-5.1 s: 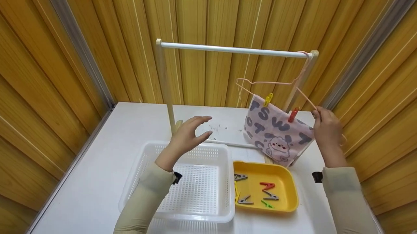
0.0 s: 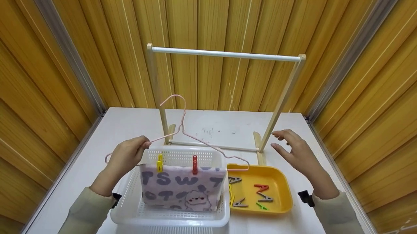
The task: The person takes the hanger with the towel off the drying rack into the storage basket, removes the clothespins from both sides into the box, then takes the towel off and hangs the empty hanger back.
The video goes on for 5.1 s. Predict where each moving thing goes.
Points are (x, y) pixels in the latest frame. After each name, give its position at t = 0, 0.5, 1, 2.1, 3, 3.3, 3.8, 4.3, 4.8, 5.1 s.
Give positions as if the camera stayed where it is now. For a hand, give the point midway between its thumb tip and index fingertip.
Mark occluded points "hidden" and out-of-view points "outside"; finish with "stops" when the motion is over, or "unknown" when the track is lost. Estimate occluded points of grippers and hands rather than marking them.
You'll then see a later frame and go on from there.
pink wire hanger: (181, 131) (182, 136) (182, 138) (186, 138) (184, 140) (184, 141) stops
yellow clothespin: (160, 163) (161, 168) (163, 168) (167, 164) stops
left hand: (153, 148) (156, 153) (157, 155) (163, 151) (172, 159) (172, 162) (172, 164) stops
right hand: (276, 143) (246, 147) (215, 148) (209, 152) (207, 151) (206, 152) (207, 153) (208, 155) (211, 151) (220, 149)

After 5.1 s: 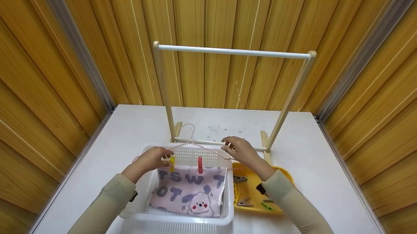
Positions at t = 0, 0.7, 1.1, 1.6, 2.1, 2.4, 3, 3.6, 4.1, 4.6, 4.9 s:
yellow clothespin: (172, 164) (172, 164) (172, 164) (171, 164) (169, 161) (169, 158) (178, 159) (200, 168) (212, 172) (215, 176) (215, 175)
left hand: (176, 163) (177, 165) (175, 166) (174, 164) (171, 162) (171, 161) (181, 162) (203, 172) (216, 175) (218, 180) (219, 178)
right hand: (225, 147) (242, 159) (243, 161) (246, 161) (248, 162) (249, 162) (243, 164) (228, 173) (218, 178) stops

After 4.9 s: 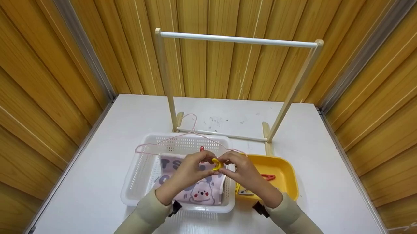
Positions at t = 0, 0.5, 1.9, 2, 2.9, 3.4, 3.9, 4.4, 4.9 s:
yellow clothespin: (217, 164) (223, 165) (254, 180) stops
left hand: (221, 168) (220, 169) (206, 150) (208, 150) (207, 153) (207, 155) (206, 155) (205, 153) (205, 148)
right hand: (221, 168) (227, 170) (258, 182) (257, 181) (256, 181) (257, 181) (257, 185) (252, 183) (247, 176)

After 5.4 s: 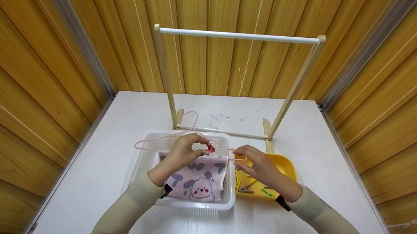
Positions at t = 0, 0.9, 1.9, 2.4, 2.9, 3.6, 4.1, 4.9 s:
red clothespin: (210, 148) (222, 166) (230, 166) (247, 159) (253, 161) (254, 169) stops
left hand: (212, 150) (225, 169) (219, 167) (205, 159) (191, 154) (187, 156) stops
right hand: (237, 162) (224, 168) (232, 170) (248, 165) (255, 168) (257, 172) (254, 156) (217, 141)

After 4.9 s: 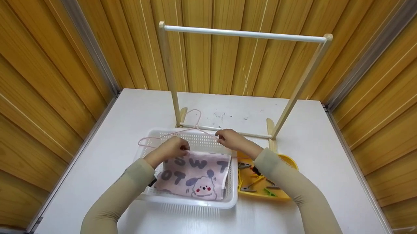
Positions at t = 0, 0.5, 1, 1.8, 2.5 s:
pink wire hanger: (196, 127) (194, 124) (196, 118) (206, 113) (208, 125)
pink patterned towel: (193, 175) (192, 178) (192, 178) (203, 157) (190, 153)
left hand: (192, 155) (191, 156) (190, 151) (182, 129) (165, 116)
right hand: (220, 140) (215, 139) (218, 136) (226, 136) (229, 143)

